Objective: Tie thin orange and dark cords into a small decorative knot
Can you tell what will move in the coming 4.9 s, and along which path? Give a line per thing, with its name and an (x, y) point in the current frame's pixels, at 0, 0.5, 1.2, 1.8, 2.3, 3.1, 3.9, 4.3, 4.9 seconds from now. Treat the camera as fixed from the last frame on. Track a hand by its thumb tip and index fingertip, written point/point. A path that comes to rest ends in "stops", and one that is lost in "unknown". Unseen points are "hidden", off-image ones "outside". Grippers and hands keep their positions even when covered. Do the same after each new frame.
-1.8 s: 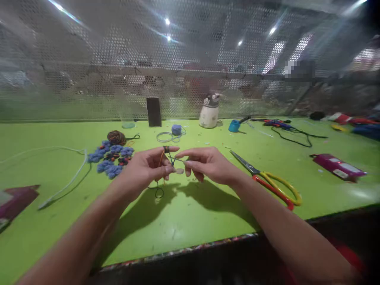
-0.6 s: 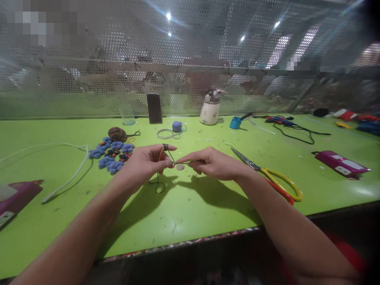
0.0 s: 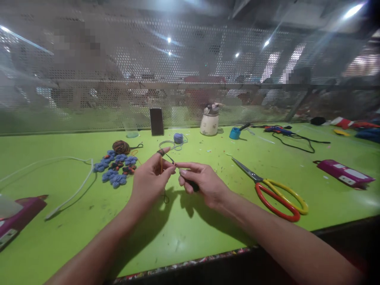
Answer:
dark-handled crochet hook: (188, 179) (191, 168) (191, 171) (192, 173) (192, 176) (192, 176) (192, 179) (193, 180) (184, 170)
right hand: (179, 171)/(173, 164) (189, 172)/(174, 163) (185, 172)/(175, 166) (185, 174)/(175, 168) (184, 173)/(174, 166) (183, 172)/(175, 170) (180, 171)/(177, 170) (180, 172)/(181, 174) (181, 168)/(182, 172)

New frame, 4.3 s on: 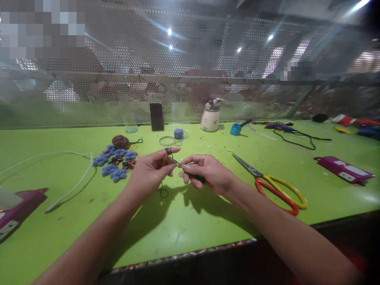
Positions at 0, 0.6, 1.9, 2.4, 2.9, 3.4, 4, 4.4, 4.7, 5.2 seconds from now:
dark-handled crochet hook: (193, 174) (185, 164) (192, 162) (191, 167) (192, 169) (194, 167) (194, 166) (194, 167) (192, 167) (186, 174)
orange and dark cord knot: (176, 163) (172, 156) (172, 158) (175, 160) (178, 164) (178, 162) (177, 166) (177, 167) (175, 166) (173, 158)
left hand: (179, 165)/(180, 150) (175, 158)/(172, 144) (174, 161)/(174, 151) (178, 164)/(173, 152) (182, 167)/(170, 134) (183, 164)/(170, 138) (179, 164)/(176, 150) (178, 163)/(174, 152) (178, 163)/(174, 152) (175, 159)/(170, 141)
right hand: (181, 166)/(181, 168) (181, 163)/(182, 166) (190, 164)/(189, 167) (185, 163)/(180, 160) (185, 167)/(175, 160) (187, 166)/(177, 160) (196, 170)/(179, 166) (194, 170)/(179, 166) (194, 172)/(177, 166) (178, 165)/(172, 159)

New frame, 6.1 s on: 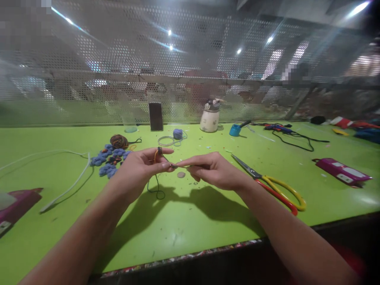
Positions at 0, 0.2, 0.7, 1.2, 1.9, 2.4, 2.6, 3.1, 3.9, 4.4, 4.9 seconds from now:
dark-handled crochet hook: (191, 166) (190, 166) (189, 169) (189, 170) (188, 168) (187, 172) (189, 171) (190, 175) (188, 173) (189, 173) (188, 176)
left hand: (174, 163)/(172, 153) (178, 166)/(177, 156) (179, 164)/(176, 150) (178, 163)/(176, 146) (176, 163)/(177, 156) (183, 170)/(179, 154) (183, 168)/(178, 146) (183, 169)/(176, 145) (178, 164)/(167, 139) (179, 167)/(171, 140) (179, 165)/(178, 147)
right hand: (190, 171)/(175, 166) (185, 168)/(175, 161) (184, 168)/(174, 163) (183, 167)/(173, 156) (185, 170)/(173, 163) (184, 174)/(172, 167) (183, 171)/(172, 165) (182, 170)/(172, 163) (181, 167)/(173, 158) (180, 168)/(172, 160) (179, 165)/(177, 162)

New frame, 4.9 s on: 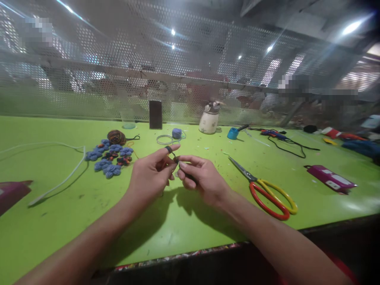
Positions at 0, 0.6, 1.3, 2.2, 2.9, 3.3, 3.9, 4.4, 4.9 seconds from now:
dark-handled crochet hook: (187, 175) (191, 163) (190, 164) (194, 172) (191, 170) (186, 173) (184, 166) (192, 169) (194, 170)
orange and dark cord knot: (176, 161) (172, 159) (172, 162) (175, 174) (174, 168) (172, 161) (170, 157) (172, 168) (171, 172)
left hand: (178, 164)/(178, 146) (177, 162)/(174, 141) (176, 166)/(179, 153) (182, 176)/(185, 169) (179, 174)/(181, 162) (178, 166)/(179, 152) (177, 160)/(175, 147) (175, 172)/(179, 166) (169, 174)/(169, 173)
right hand: (179, 164)/(177, 161) (187, 165)/(180, 161) (187, 166)/(180, 165) (192, 175)/(178, 174) (193, 173)/(176, 169) (178, 168)/(171, 163) (178, 165)/(171, 159) (191, 169)/(175, 168) (191, 174)/(176, 172)

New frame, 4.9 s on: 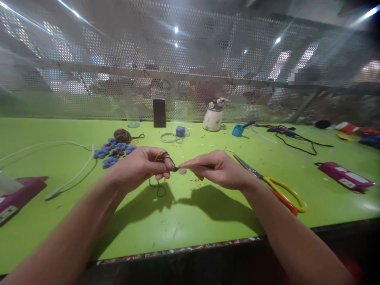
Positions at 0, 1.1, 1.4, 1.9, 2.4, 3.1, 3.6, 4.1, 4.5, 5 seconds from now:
dark-handled crochet hook: (198, 166) (195, 163) (194, 164) (192, 166) (192, 166) (193, 168) (192, 168) (190, 167) (191, 170) (190, 163)
orange and dark cord knot: (175, 169) (177, 162) (177, 158) (178, 156) (178, 153) (178, 160) (178, 157) (179, 157) (179, 161) (179, 157)
left hand: (172, 171)/(172, 169) (182, 164)/(182, 146) (181, 161)/(177, 132) (181, 155)/(169, 126) (180, 155)/(164, 125) (183, 161)/(171, 129) (180, 161)/(168, 132) (181, 161)/(168, 130) (182, 163)/(177, 130) (182, 160)/(177, 134)
right hand: (194, 170)/(179, 168) (193, 166)/(179, 162) (189, 165)/(178, 158) (185, 162)/(175, 150) (185, 161)/(176, 149) (187, 165)/(177, 153) (184, 162)/(181, 159) (184, 162)/(181, 159) (183, 165)/(181, 162) (185, 160)/(181, 156)

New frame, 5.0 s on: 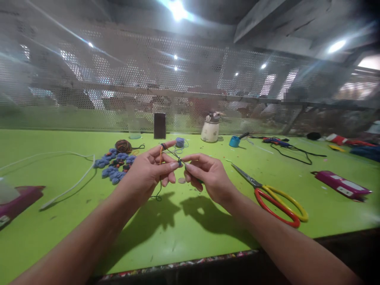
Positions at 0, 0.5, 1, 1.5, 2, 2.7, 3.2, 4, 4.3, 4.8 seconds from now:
dark-handled crochet hook: (190, 169) (199, 164) (195, 168) (194, 169) (195, 167) (196, 169) (195, 169) (190, 172) (189, 178) (195, 169)
left hand: (182, 165)/(177, 142) (181, 164)/(176, 142) (179, 166)/(181, 147) (185, 171)/(183, 150) (182, 165)/(181, 151) (183, 165)/(181, 156) (181, 162)/(178, 155) (181, 165)/(177, 148) (182, 163)/(177, 150) (183, 168)/(180, 154)
right hand: (185, 166)/(181, 162) (196, 165)/(187, 165) (192, 168)/(187, 170) (189, 169)/(177, 160) (193, 168)/(180, 161) (197, 172)/(181, 168) (194, 170)/(180, 165) (184, 169)/(177, 163) (180, 167)/(177, 164) (193, 168)/(180, 165)

